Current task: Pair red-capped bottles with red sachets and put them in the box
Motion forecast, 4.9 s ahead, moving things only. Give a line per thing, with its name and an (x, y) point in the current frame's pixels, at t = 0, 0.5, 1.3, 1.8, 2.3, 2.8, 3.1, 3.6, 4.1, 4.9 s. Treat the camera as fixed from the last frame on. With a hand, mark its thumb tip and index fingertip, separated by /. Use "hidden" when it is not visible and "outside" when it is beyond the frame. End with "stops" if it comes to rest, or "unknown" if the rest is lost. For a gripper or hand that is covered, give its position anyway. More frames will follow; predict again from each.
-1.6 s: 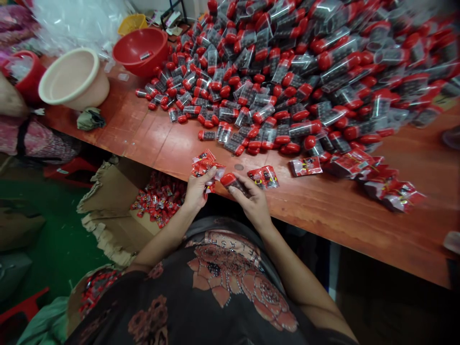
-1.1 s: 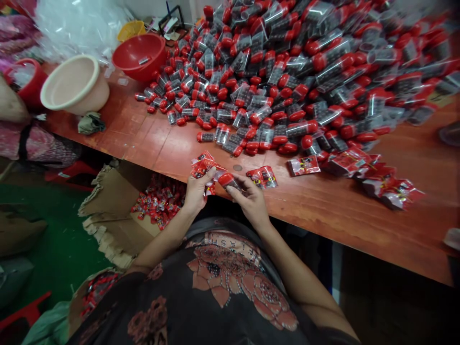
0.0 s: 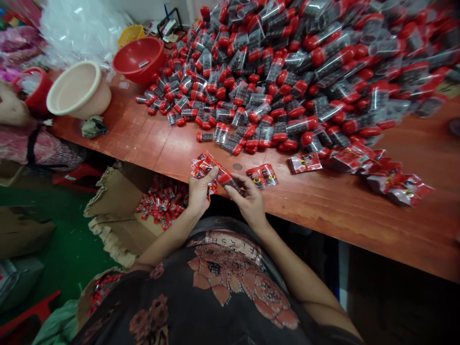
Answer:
bunch of red sachets: (205, 172) (208, 174) (212, 174) (210, 176) (212, 174) (213, 175) (216, 176) (209, 172) (200, 177) (211, 178)
red-capped bottle: (229, 179) (230, 180) (227, 180) (226, 181) (229, 176) (233, 178) (242, 178) (255, 176) (266, 174) (266, 174)
red-capped bottle: hidden hidden hidden hidden hidden hidden hidden hidden (226, 159) (233, 182)
left hand: (218, 168)/(214, 168) (226, 176)/(219, 173) (233, 183)/(223, 171) (230, 186)/(221, 168) (233, 180)/(226, 178) (232, 178)/(227, 175) (230, 175)/(230, 173) (218, 172)/(215, 173) (205, 169)/(202, 170) (220, 167)/(218, 172)
right hand: (228, 188)/(229, 175) (234, 187)/(232, 175) (232, 190)/(234, 182) (232, 191)/(237, 188) (233, 187)/(243, 173) (235, 191)/(239, 174) (245, 186)/(248, 175) (240, 163)/(238, 158) (224, 163)/(225, 158) (228, 187)/(227, 178)

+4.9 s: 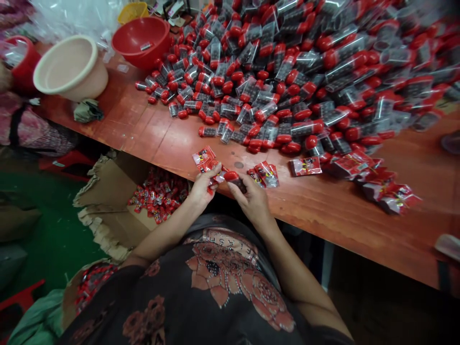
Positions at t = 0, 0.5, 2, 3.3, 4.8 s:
red-capped bottle: (236, 180) (235, 181) (239, 180) (249, 180) (236, 186)
left hand: (222, 163)/(220, 169) (221, 162)/(218, 168) (220, 170)/(219, 172) (222, 181)/(220, 179) (218, 179)/(214, 177)
right hand: (230, 185)/(230, 176) (230, 185)/(229, 173) (235, 185)/(235, 169) (241, 182)/(248, 169) (231, 192)/(236, 173)

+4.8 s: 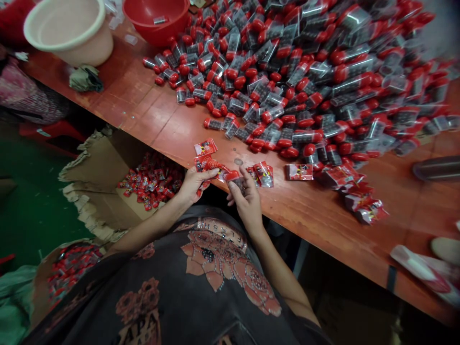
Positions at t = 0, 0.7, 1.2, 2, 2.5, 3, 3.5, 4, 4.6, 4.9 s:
bunch of red sachets: (209, 170) (210, 168) (214, 158) (223, 163) (224, 158) (230, 166) (233, 167) (229, 163) (217, 160) (211, 158)
red-capped bottle: (236, 179) (234, 182) (234, 178) (235, 176) (243, 172) (249, 175) (246, 178) (281, 173) stops
left hand: (220, 170)/(215, 168) (227, 176)/(220, 164) (230, 172)/(221, 162) (242, 180)/(231, 173) (242, 170)/(230, 168) (248, 176)/(240, 170) (249, 178)/(239, 172) (240, 166)/(235, 164) (229, 162)/(222, 161) (219, 156)/(216, 158)
right hand: (230, 184)/(237, 167) (232, 188)/(234, 176) (232, 185)/(238, 174) (235, 184)/(241, 177) (240, 184)/(248, 171) (243, 183)/(249, 173) (242, 186)/(247, 176) (275, 176)/(281, 170) (250, 151)/(243, 146) (259, 136)/(255, 133)

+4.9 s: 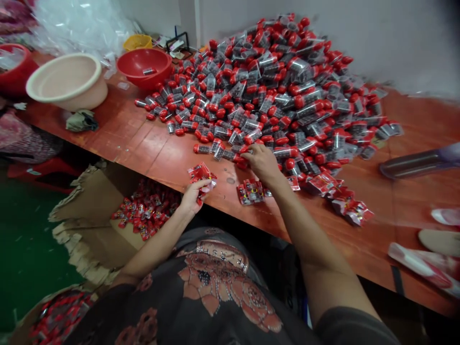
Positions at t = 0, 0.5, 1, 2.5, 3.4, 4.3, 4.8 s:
bunch of red sachets: (205, 182) (207, 188) (207, 188) (212, 183) (218, 182) (203, 175) (198, 173)
red-capped bottle: (246, 153) (231, 187) (227, 193) (232, 194) (247, 188) hidden hidden
left hand: (212, 180)/(210, 181) (214, 179)/(212, 180) (218, 179)/(215, 181) (233, 190)/(224, 184) (227, 185)/(222, 184) (213, 178)/(206, 176) (200, 180)/(198, 176)
right hand: (245, 157)/(242, 155) (228, 192)/(229, 180) (224, 197)/(225, 185) (229, 198)/(232, 187) (253, 193)/(254, 186) (222, 165)/(217, 162) (220, 162)/(218, 157)

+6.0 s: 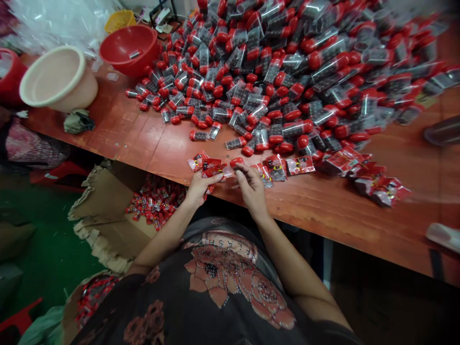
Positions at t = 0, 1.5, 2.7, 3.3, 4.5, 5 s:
red-capped bottle: (239, 167) (241, 177) (241, 179) (241, 180) (234, 182) (232, 182)
left hand: (225, 175)/(221, 169) (220, 168)/(213, 171) (221, 170)/(217, 170) (221, 168)/(213, 170) (225, 172)/(217, 168) (234, 183)/(222, 172)
right hand: (238, 173)/(235, 165) (239, 186)/(242, 169) (239, 188)/(244, 169) (239, 189)/(242, 171) (234, 190)/(236, 177) (233, 192)/(236, 181)

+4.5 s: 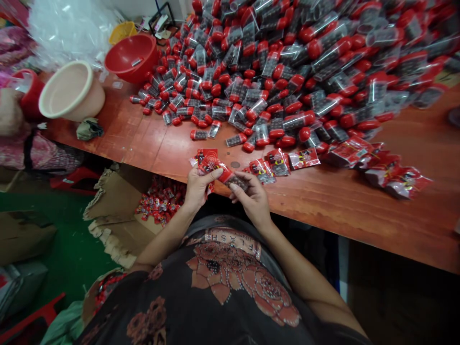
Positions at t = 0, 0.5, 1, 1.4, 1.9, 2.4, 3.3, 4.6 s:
bunch of red sachets: (208, 162) (208, 163) (211, 168) (210, 166) (214, 166) (219, 162) (219, 174) hidden
red-capped bottle: (232, 178) (230, 178) (233, 176) (237, 180) (232, 178) (236, 175) (241, 162) (240, 167)
left hand: (222, 169)/(215, 166) (230, 179)/(220, 169) (232, 178)/(223, 173) (232, 176)/(224, 174) (233, 177)/(227, 170) (232, 166)/(228, 168) (224, 161)/(220, 172) (240, 171)/(239, 173)
right hand: (232, 186)/(234, 174) (231, 188)/(233, 178) (235, 184)/(241, 177) (236, 186)/(242, 178) (231, 185)/(235, 174) (238, 181)/(241, 167) (247, 175)/(252, 164) (244, 178)/(247, 168)

